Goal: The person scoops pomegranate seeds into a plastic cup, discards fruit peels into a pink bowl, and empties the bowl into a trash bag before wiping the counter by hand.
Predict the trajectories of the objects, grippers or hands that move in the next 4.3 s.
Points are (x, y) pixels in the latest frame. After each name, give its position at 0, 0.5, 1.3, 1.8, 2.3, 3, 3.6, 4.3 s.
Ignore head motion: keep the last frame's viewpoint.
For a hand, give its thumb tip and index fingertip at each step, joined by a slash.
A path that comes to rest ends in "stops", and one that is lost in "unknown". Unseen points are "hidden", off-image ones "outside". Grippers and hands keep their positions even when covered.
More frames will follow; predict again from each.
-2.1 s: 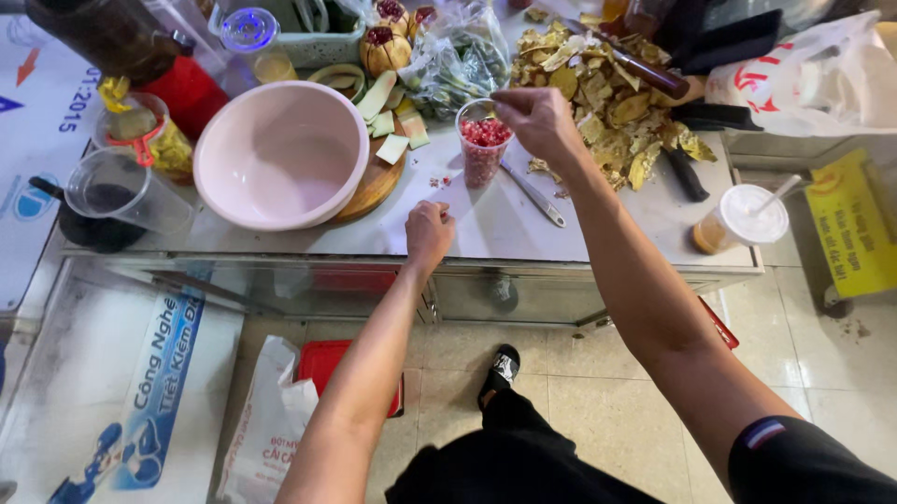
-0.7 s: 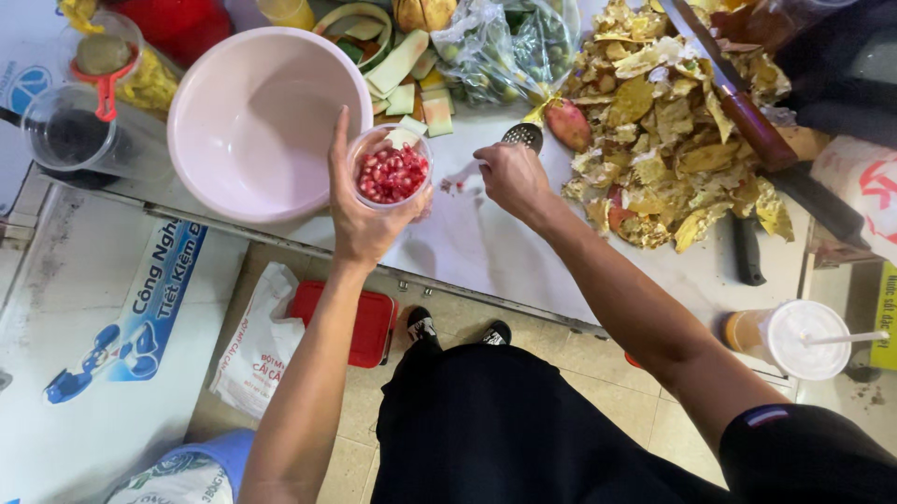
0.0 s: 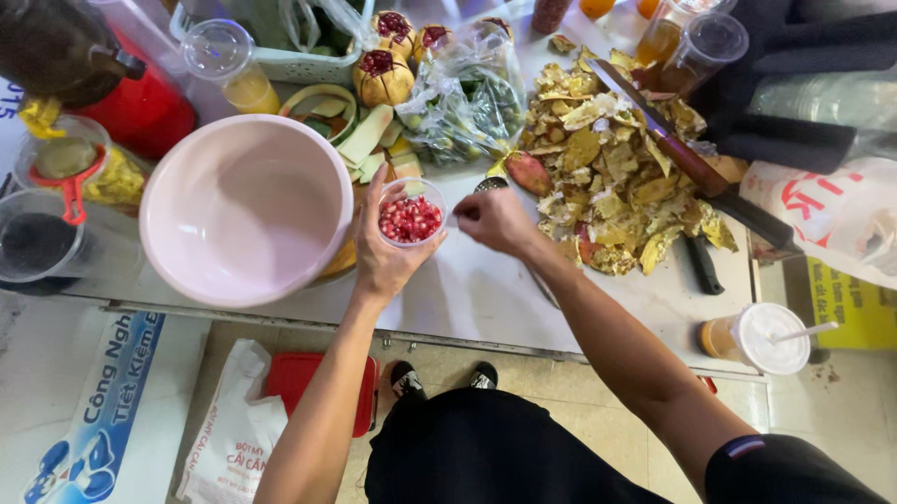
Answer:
plastic cup of pomegranate seeds: (411, 216) (447, 170) (563, 183) (566, 189) (566, 189) (566, 189) (566, 189) (553, 189)
clear plastic lid: hidden hidden hidden hidden hidden (694, 161) (655, 234) (558, 177)
clear plastic lid: hidden hidden hidden hidden hidden (664, 170) (701, 231) (667, 301)
left hand: (446, 236)/(384, 163) (484, 189)/(414, 116) (578, 224)/(542, 121) (556, 165)/(536, 102) (661, 142)/(671, 102) (707, 201)/(688, 124) (660, 247)/(658, 194) (573, 268)/(573, 253)
right hand: (458, 219)/(455, 210) (563, 159)/(560, 148) outside outside outside (661, 222)/(723, 181) (739, 259)/(736, 198) (534, 206)/(552, 145)

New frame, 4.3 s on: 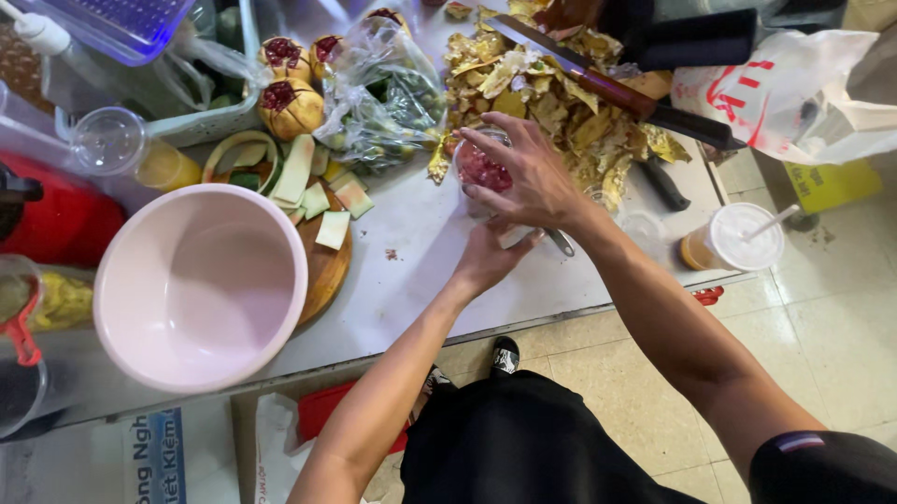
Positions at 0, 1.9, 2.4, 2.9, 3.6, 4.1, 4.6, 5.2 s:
clear bag of limes: (381, 95) (381, 95) (381, 95) (387, 88) (376, 108) (379, 120) (340, 64) (298, 2)
left hand: (536, 236)/(532, 221) (355, 77)/(344, 69) (340, 86)/(330, 78) (379, 116)/(346, 83) (337, 111)/(318, 122) (330, 74)/(307, 54) (324, 117)/(302, 103) (332, 121)/(328, 116)

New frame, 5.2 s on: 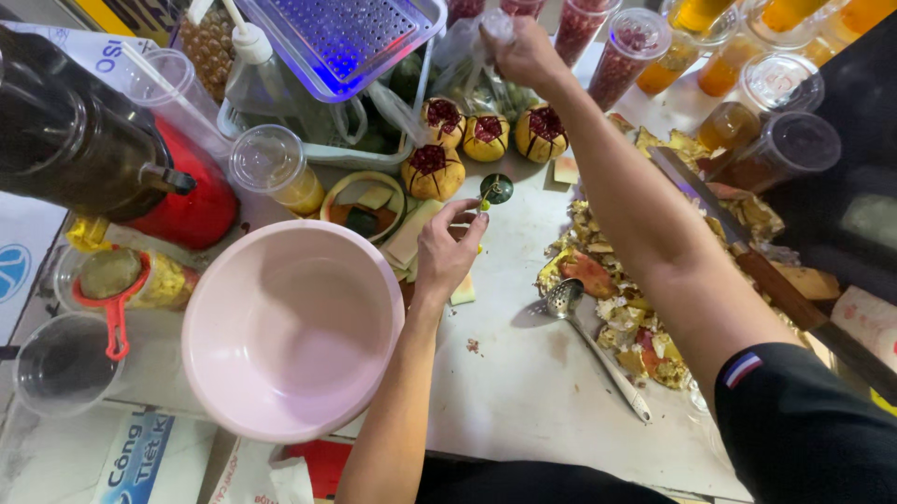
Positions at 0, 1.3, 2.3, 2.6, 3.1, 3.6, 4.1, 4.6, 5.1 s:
pink plastic bowl: (293, 330) (306, 327) (276, 393) (300, 385) (294, 400) (294, 402) (318, 375) (304, 385) (309, 371)
clear bag of limes: (484, 81) (490, 163) stops
ring of watermelon rind: (363, 206) (363, 206) (363, 206) (363, 206) (363, 206) (363, 206) (363, 206) (383, 240) (358, 381)
long watermelon rind strips: (408, 235) (408, 235) (437, 266) (377, 401) outside stops
small watermelon rind scraps: hidden hidden (370, 271) (370, 271) (370, 271) (406, 295) (313, 343) (318, 407) (318, 407)
left hand: (485, 217)/(478, 205) (246, 311)/(214, 300) (185, 482)/(150, 440) (217, 473)/(184, 433) outside/(174, 469) outside/(171, 466) (236, 469)/(201, 425) (226, 485)/(193, 444) (228, 466)/(203, 426)
right hand: (488, 40)/(485, 47) (416, 234)/(457, 221) (437, 245)/(452, 218) (393, 295)/(393, 262) (391, 303)/(342, 246) (414, 314)/(384, 277) (330, 345)/(305, 301) (396, 197)/(396, 188) (343, 265)/(350, 249)

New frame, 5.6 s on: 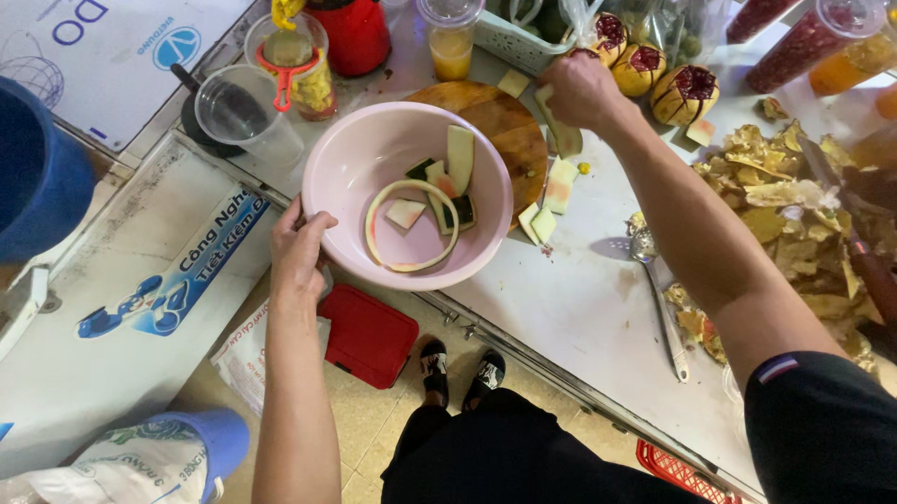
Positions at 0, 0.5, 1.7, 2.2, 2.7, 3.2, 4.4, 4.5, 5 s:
pink plastic bowl: (406, 196) (431, 186) (455, 183) (452, 184) (453, 183) (450, 181) (394, 220) (395, 217) (463, 219)
wide watermelon rind strip: (562, 126) (464, 208) (464, 208) (464, 208) (464, 208) (464, 208) hidden hidden hidden
pale watermelon rind pieces: (552, 199) (562, 187) (479, 212) stops
round green watermelon end: (625, 123) (625, 123) hidden (607, 138) (615, 149) hidden (417, 225) stops
left hand: (333, 220)/(324, 186) (356, 202)/(349, 166) (380, 191)/(376, 156) (375, 192)/(370, 160) (376, 189)/(372, 157) (373, 192)/(368, 158) (318, 258)/(306, 219) (320, 251)/(310, 210) (386, 228)/(386, 186)
right hand: (549, 99)/(537, 86) (555, 152)/(554, 130) (594, 114)/(599, 107) (588, 174)/(609, 136) (606, 165)/(621, 143) (529, 114)/(515, 99) (528, 224)/(531, 209) (523, 238)/(528, 223) (564, 203)/(569, 192)

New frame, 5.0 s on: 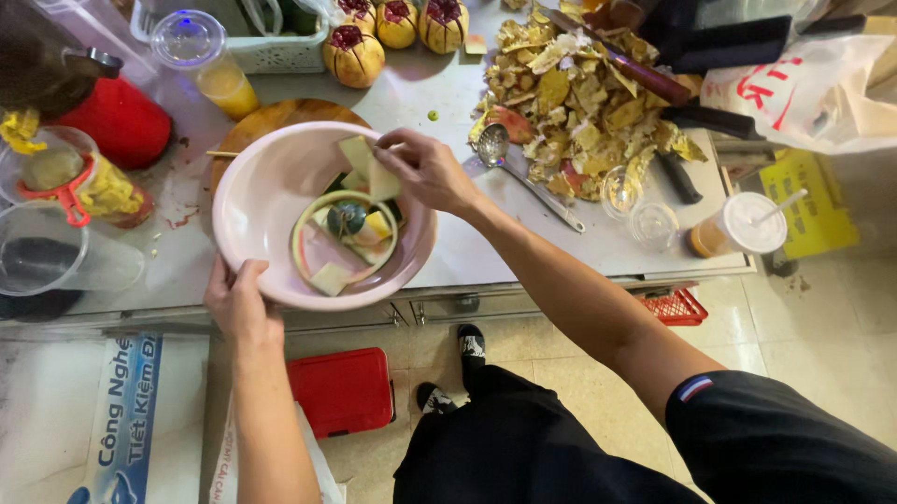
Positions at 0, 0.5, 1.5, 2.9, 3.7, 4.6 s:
pink plastic bowl: (324, 216) (258, 208) (267, 260) (374, 205) (199, 341) (200, 308)
wooden-handled cleaver: (624, 59) (624, 59) (624, 59) (603, 46) (291, 188) (267, 185)
metal slotted spoon: (524, 178) (524, 178) (524, 178) (524, 178) (524, 178) (443, 138)
square watermelon rind piece: (384, 178) (271, 362) stops
square watermelon rind piece: hidden (396, 257) (349, 237) (252, 299) stops
left hand: (259, 265)/(235, 230) (203, 281)/(173, 244) (203, 325)/(170, 291) (306, 252)/(289, 218) (142, 454)/(98, 421) (141, 412)/(99, 372)
right hand: (392, 149)/(392, 139) (399, 269)/(401, 226) (369, 192)/(367, 184) (632, 91)/(657, 70) (353, 231)/(354, 203) (449, 161)/(449, 158)

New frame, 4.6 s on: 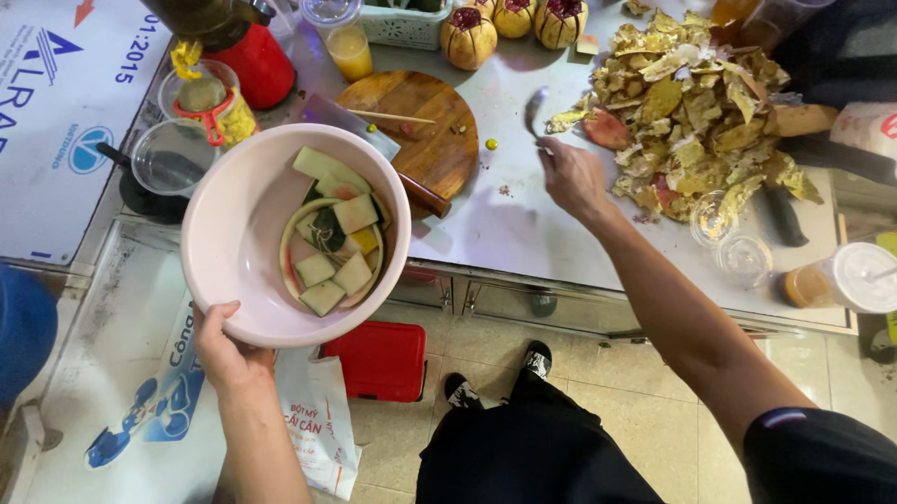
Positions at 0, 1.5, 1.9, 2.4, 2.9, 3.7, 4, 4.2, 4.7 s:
pink plastic bowl: (296, 235) (556, 155) (558, 153) (558, 154) (560, 153) (556, 155) (549, 156) stops
metal slotted spoon: (540, 129) (413, 129) stops
handful of pomegranate peels: (666, 63) (748, 41) (616, 125) (591, 125) stops
handful of pomegranate peels: hidden hidden hidden (700, 123) (732, 116) (596, 163) stops
handful of pomegranate peels: hidden hidden hidden hidden hidden (680, 43) (680, 43) (673, 62) (696, 30)
left hand: (235, 308)/(209, 268) (496, 160)/(487, 131) (493, 153)/(489, 127) (489, 155)/(489, 134) (492, 152)/(492, 131) (487, 152)/(486, 131) (480, 153)/(475, 133) (475, 154)/(471, 133) (481, 149)/(482, 130)
right hand: (540, 152)/(540, 150) (690, 84)/(715, 31) (586, 137)/(597, 68) (655, 149)/(711, 72) (724, 118)/(746, 96) (601, 118)/(608, 79) (627, 113)/(641, 32) (638, 117)/(638, 55) (677, 62)/(683, 27)

